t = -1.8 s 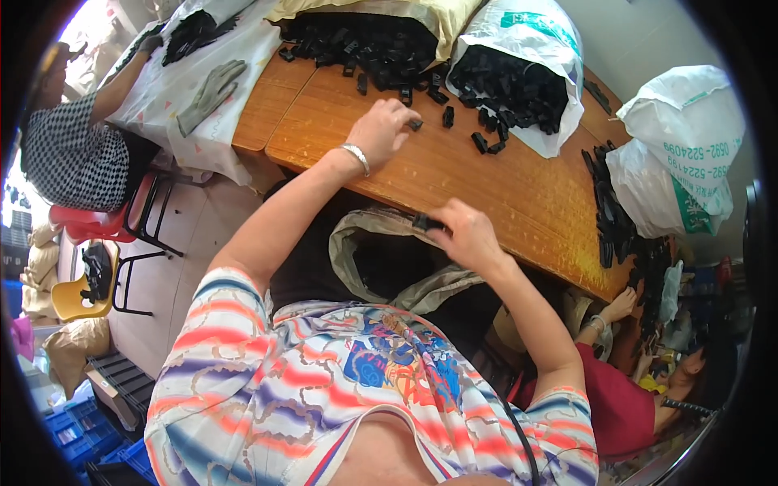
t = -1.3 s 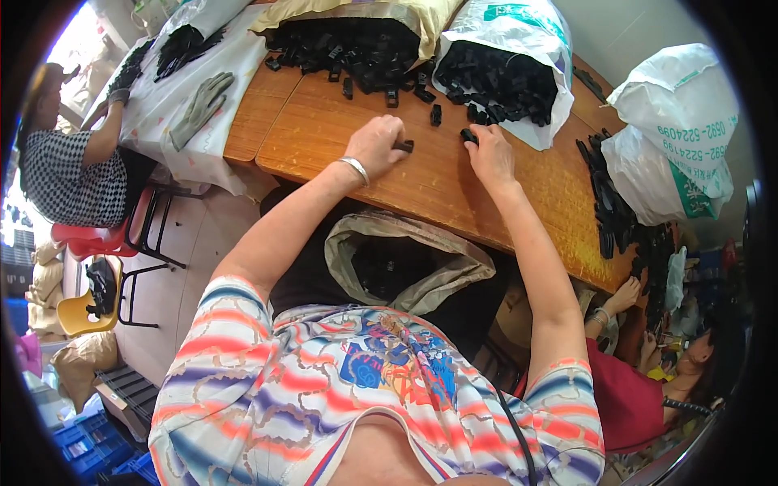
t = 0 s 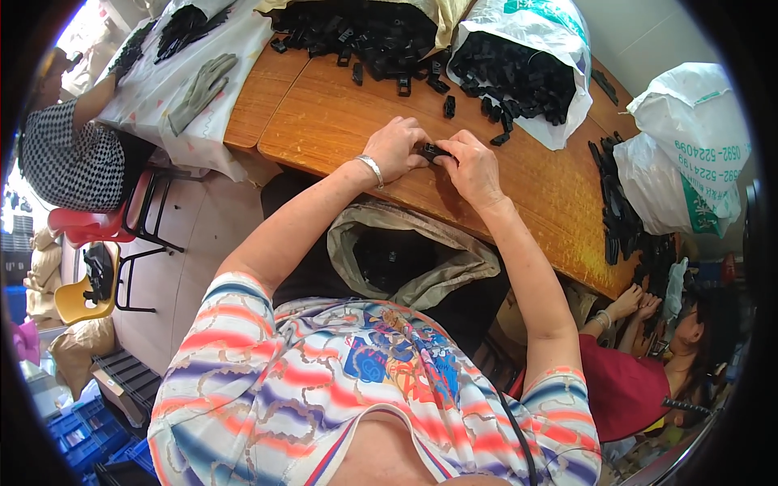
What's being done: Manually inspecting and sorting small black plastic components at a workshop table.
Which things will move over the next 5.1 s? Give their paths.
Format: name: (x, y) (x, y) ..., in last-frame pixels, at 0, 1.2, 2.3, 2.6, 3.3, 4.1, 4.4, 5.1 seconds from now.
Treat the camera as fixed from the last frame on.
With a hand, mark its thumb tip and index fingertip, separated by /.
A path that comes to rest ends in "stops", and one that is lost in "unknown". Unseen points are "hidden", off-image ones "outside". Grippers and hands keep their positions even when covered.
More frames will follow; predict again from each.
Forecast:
black plastic frame piece: (404, 85) (440, 131) (436, 152) (437, 152) hidden hidden hidden hidden
black plastic clip piece: (500, 139) (501, 139) (450, 155) (440, 155) hidden hidden hidden hidden
black plastic clip piece: (449, 106) (449, 106) (449, 106) (449, 106) (449, 106) (475, 160) (462, 162) (464, 170)
black plastic frame piece: hidden hidden hidden hidden hidden (430, 135) (432, 138) (433, 157)
left hand: (423, 161)/(425, 146) (425, 132)/(428, 126) (429, 159)/(431, 145) (428, 154)/(432, 142) (425, 76)/(437, 67) (437, 143)/(445, 112) (426, 138)/(427, 125) (420, 160)/(423, 145)
right hand: (440, 157)/(439, 145) (501, 156)/(499, 147) (450, 160)/(449, 148) (452, 165)/(446, 147) (456, 133)/(459, 121) (473, 167)/(481, 159) (458, 170)/(468, 160) (466, 173)/(464, 161)

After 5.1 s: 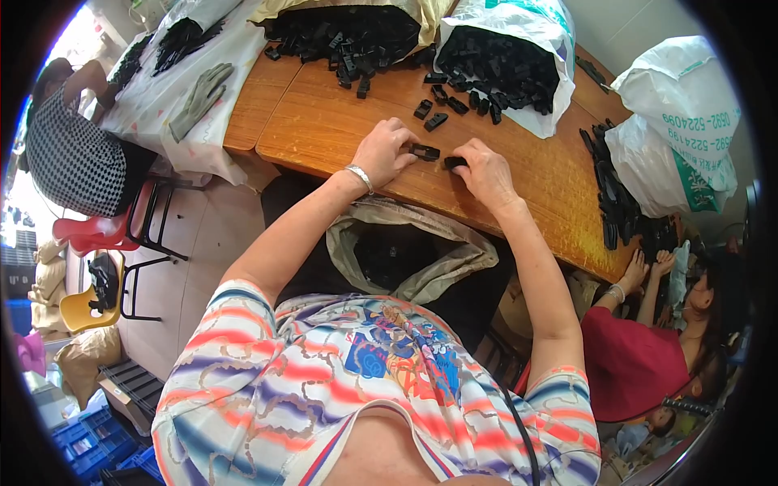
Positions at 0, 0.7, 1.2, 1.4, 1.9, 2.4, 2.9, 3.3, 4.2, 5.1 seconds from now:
black plastic clip piece: (455, 162) (422, 150) (417, 148) (418, 147) (410, 227) hidden hidden hidden hidden hidden
black plastic frame piece: (424, 152) (418, 149) (414, 146) (415, 146) (410, 227) hidden hidden hidden hidden hidden
black plastic frame piece: (435, 120) (435, 120) (435, 120) (435, 120) (435, 120) (428, 146) (426, 148) (417, 147) (419, 164) hidden
black plastic frame piece: (423, 108) (423, 108) (423, 108) (423, 108) (423, 108) (423, 108) (423, 108) (423, 108) (423, 108) (433, 125)
black plastic clip piece: (457, 106) (457, 106) (457, 106) (457, 106) (457, 106) (458, 105) (463, 120) (429, 148) (422, 166) hidden
left hand: (412, 155)/(414, 141) (412, 155)/(414, 141) (411, 149)/(408, 142) (413, 145)/(409, 142) (428, 132)/(422, 114) (421, 141)/(418, 138) (418, 156)/(418, 141) (418, 155)/(419, 142) (406, 149)/(418, 139) (425, 133)/(426, 126)
right hand: (457, 165)/(455, 154) (428, 158)/(427, 139) (427, 160)/(427, 146) (427, 164)/(426, 148) (420, 241)/(419, 222) (461, 125)/(463, 116) (462, 129)/(466, 119) (435, 154)/(433, 142) (432, 178)/(428, 161) (471, 105)/(481, 102)

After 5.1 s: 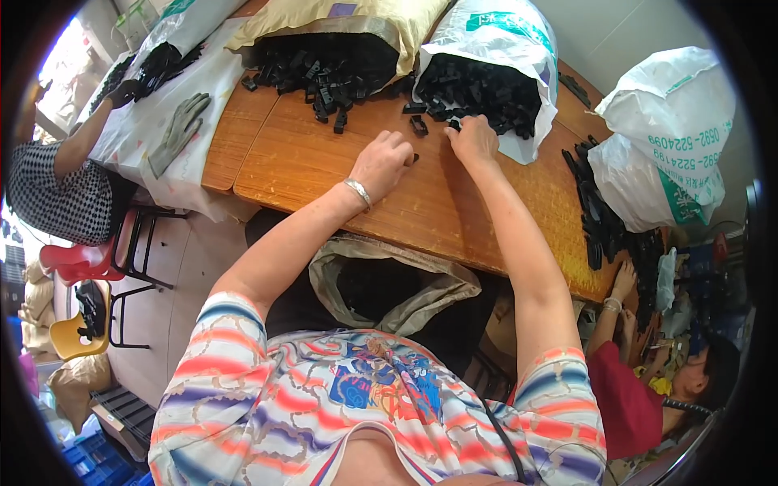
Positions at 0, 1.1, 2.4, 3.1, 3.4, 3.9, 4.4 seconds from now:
black plastic frame piece: (413, 157) (397, 172) hidden hidden hidden hidden hidden
black plastic clip piece: (455, 124) (410, 171) hidden hidden hidden hidden hidden
black plastic frame piece: (340, 122) (340, 122) (363, 130) (412, 185) (411, 182) (407, 183) (399, 178)
black plastic clip piece: hidden (466, 136) (466, 136) (459, 144) (453, 168) (423, 170) (403, 179)
left hand: (406, 164)/(406, 158) (397, 182)/(394, 166) (359, 134)/(361, 127) (397, 187)/(404, 165) (396, 186)/(398, 167) stops
right hand: (452, 131)/(463, 127) (412, 178)/(411, 166) (417, 240)/(417, 233) (469, 144)/(459, 140) (463, 167)/(454, 159) (424, 179)/(425, 166) (414, 192)/(411, 172)

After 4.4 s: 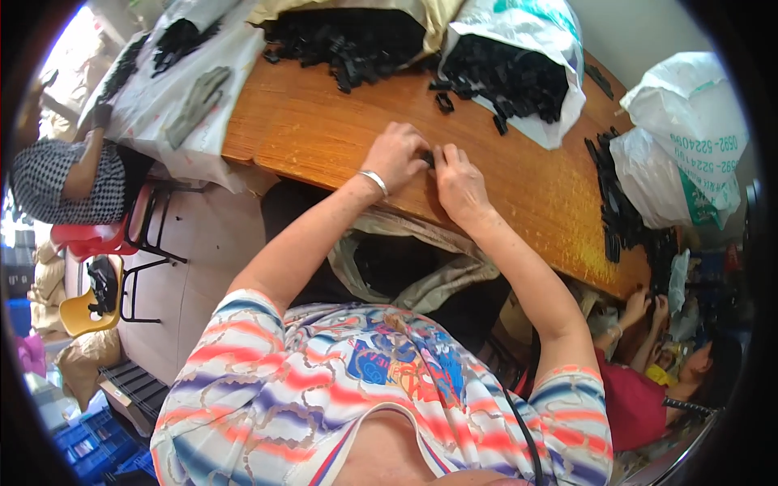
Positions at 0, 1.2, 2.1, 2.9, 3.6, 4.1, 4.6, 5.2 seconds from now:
black plastic frame piece: hidden (413, 129) (433, 147) (429, 155) hidden hidden hidden hidden
black plastic clip piece: (500, 123) (503, 122) (474, 153) (436, 157) hidden hidden hidden hidden
black plastic frame piece: hidden (400, 87) (400, 87) (400, 87) (406, 87) (440, 139) (421, 138) (428, 151)
black plastic frame piece: hidden (410, 89) (410, 89) (410, 89) (413, 89) (452, 138) (493, 153) (502, 157)
left hand: (421, 161)/(424, 148) (400, 131)/(399, 126) (428, 154)/(433, 129) (425, 160)/(432, 129) (404, 92)/(401, 80) (437, 141)/(432, 134) (408, 131)/(411, 127) (413, 137)/(421, 137)
right hand: (440, 172)/(437, 152) (499, 128)/(508, 119) (472, 162)/(474, 149) (443, 167)/(439, 151) (404, 266)/(399, 249) (435, 133)/(437, 124) (476, 152)/(479, 143) (475, 110)/(478, 102)

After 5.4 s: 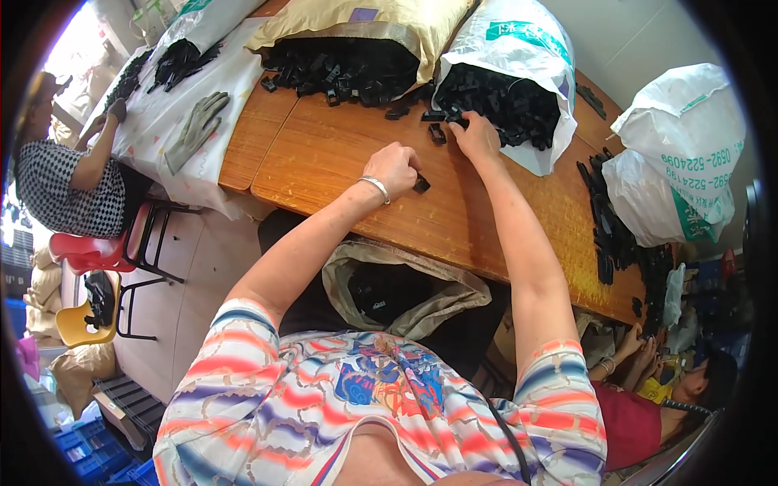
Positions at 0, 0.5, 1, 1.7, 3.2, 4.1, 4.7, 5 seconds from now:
black plastic frame piece: (421, 183) (420, 181) (403, 176) (414, 233) hidden hidden hidden hidden
black plastic clip piece: (457, 120) (450, 165) (410, 179) (415, 234) hidden hidden hidden hidden
black plastic frame piece: (436, 134) (436, 134) (436, 134) (436, 134) (426, 178) (422, 173) (426, 221) hidden
black plastic clip piece: hidden hidden hidden hidden (488, 130) (436, 174) (429, 220) hidden
left hand: (406, 168)/(412, 168) (405, 183)/(413, 168) (398, 186)/(404, 171) (412, 165)/(408, 158) (415, 183)/(418, 169) (415, 180)/(416, 166) (399, 172)/(414, 163) (399, 115)/(391, 102)
right hand: (455, 121)/(463, 116) (451, 173)/(455, 161) (417, 182)/(419, 178) (422, 243)/(422, 228) (488, 140)/(493, 129) (433, 180)/(433, 169) (430, 229)/(432, 215) (410, 305)/(409, 288)

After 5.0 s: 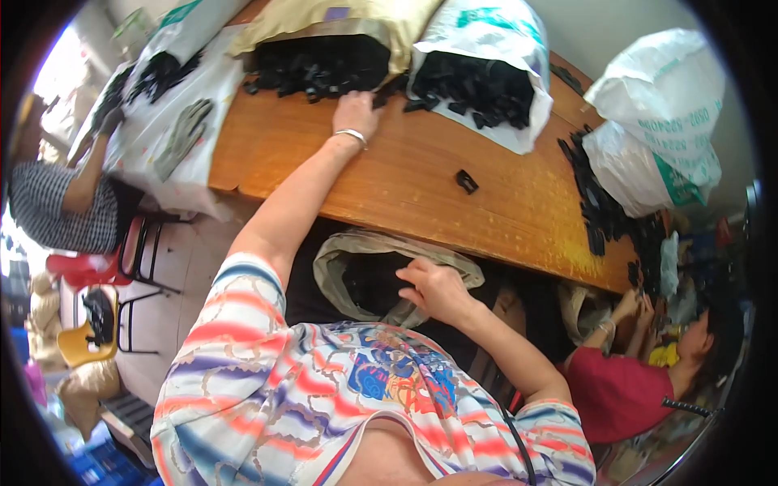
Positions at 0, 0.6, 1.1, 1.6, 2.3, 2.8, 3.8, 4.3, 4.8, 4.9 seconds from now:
black plastic frame piece: (467, 181) (467, 181) (467, 181) (467, 181) (467, 181) (467, 181) (454, 175) (448, 176) (440, 175) (440, 176)
black plastic clip piece: hidden (476, 119) (464, 159) (463, 154) (421, 166) (415, 169) hidden hidden hidden hidden
black plastic clip piece: hidden hidden hidden hidden hidden hidden (493, 125) (464, 158) (454, 177) (450, 178)
left hand: (380, 109)/(372, 97) (406, 172)/(407, 160) (404, 178)/(405, 163) (406, 176)/(407, 161) (406, 177)/(406, 164) (400, 169)/(407, 163) (444, 189)/(445, 174) (443, 181)/(443, 165) stops
right hand: (404, 292)/(402, 275) (472, 124)/(477, 115) (468, 155)/(465, 152) (464, 156)/(464, 151) (425, 172)/(422, 162) (427, 173)/(424, 169) (493, 129)/(495, 119) (464, 167)/(475, 162) (454, 180)/(453, 169) (451, 184)/(451, 174)

